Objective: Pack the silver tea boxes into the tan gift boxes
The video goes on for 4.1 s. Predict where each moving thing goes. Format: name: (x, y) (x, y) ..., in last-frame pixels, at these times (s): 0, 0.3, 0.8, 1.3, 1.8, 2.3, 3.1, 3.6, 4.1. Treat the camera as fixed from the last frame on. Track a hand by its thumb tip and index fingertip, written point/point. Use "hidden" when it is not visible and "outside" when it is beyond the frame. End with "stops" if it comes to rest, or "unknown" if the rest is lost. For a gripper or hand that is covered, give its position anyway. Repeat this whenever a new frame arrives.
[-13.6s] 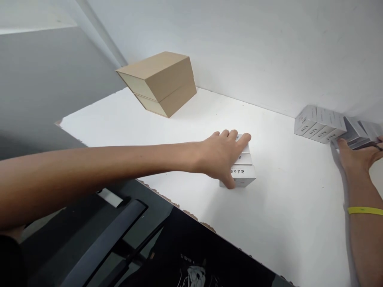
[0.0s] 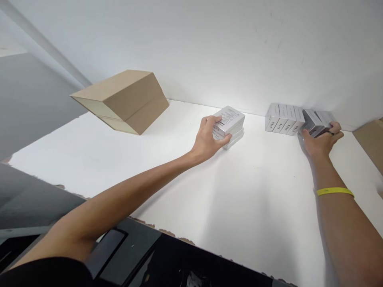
stack of silver tea boxes: (229, 122) (227, 121) (230, 122) (247, 125) (250, 127) (250, 126) (233, 114) (226, 107) (227, 110)
left hand: (228, 138)/(221, 121) (227, 136)/(221, 118) (231, 137)/(223, 119) (254, 142)/(240, 123) (249, 145)/(247, 126) (249, 142)/(245, 123) (230, 132)/(225, 110) (225, 125)/(217, 102) (228, 122)/(219, 107)

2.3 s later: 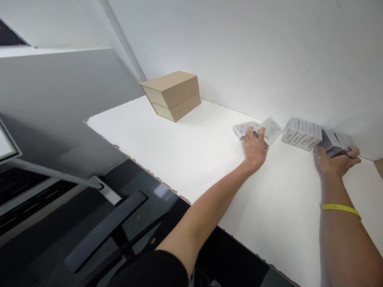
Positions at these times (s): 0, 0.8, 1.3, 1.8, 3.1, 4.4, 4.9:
stack of silver tea boxes: (268, 132) (255, 120) (251, 112) (251, 115) (250, 117) (212, 116) (198, 116)
pair of silver tea boxes: (243, 130) (243, 130) (243, 130) (243, 130) (248, 128) (214, 127) (198, 129)
bunch of silver tea boxes: (332, 143) (334, 144) (335, 144) (336, 144) (335, 144) (333, 143) (343, 148)
left hand: (264, 147)/(265, 129) (249, 134)/(249, 115) (246, 127)/(244, 107) (249, 126)/(244, 111) (245, 129)/(242, 114) (214, 136)/(200, 117) unknown

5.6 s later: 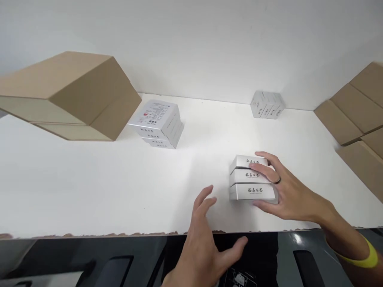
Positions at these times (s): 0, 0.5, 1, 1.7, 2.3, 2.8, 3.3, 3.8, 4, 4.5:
bunch of silver tea boxes: (252, 184) (244, 200) (245, 210) (245, 212) (251, 214) (252, 222) (252, 224) (253, 221) (253, 221) (252, 213)
silver tea box: (248, 163) (241, 175) (238, 182) (237, 184) (236, 184) (234, 182) (227, 187) (219, 167) (226, 174) (243, 186)
left hand: (234, 229)/(218, 198) (241, 215)/(231, 168) (249, 237)/(222, 178) (254, 265)/(232, 202) (247, 281)/(243, 198) (228, 234)/(225, 177) (214, 190)/(220, 183) (207, 182)/(193, 193) (214, 189)/(210, 172) (236, 207)/(252, 180)
right hand: (257, 206)/(256, 165) (244, 219)/(258, 176) (248, 238)/(261, 185) (258, 220)/(254, 210) (260, 224)/(259, 222) (262, 227)/(260, 229) (262, 231)/(260, 232) (260, 229)/(262, 229) (262, 229)/(263, 229) (257, 226)/(261, 220)

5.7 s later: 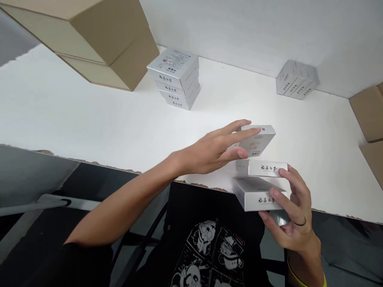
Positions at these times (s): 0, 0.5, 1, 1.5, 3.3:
bunch of silver tea boxes: (263, 185) (265, 177) (265, 172) (263, 175) (249, 195)
silver tea box: (256, 140) (267, 153) (268, 152) (264, 153) (243, 170)
left hand: (248, 155)/(262, 131) (247, 220)/(275, 158) (256, 197)/(268, 144) (257, 199)/(259, 135) (239, 203)/(229, 152)
right hand: (264, 204)/(274, 191) (256, 193)/(272, 174) (251, 189)/(287, 152) (244, 201)/(281, 147) (341, 105)/(366, 95)

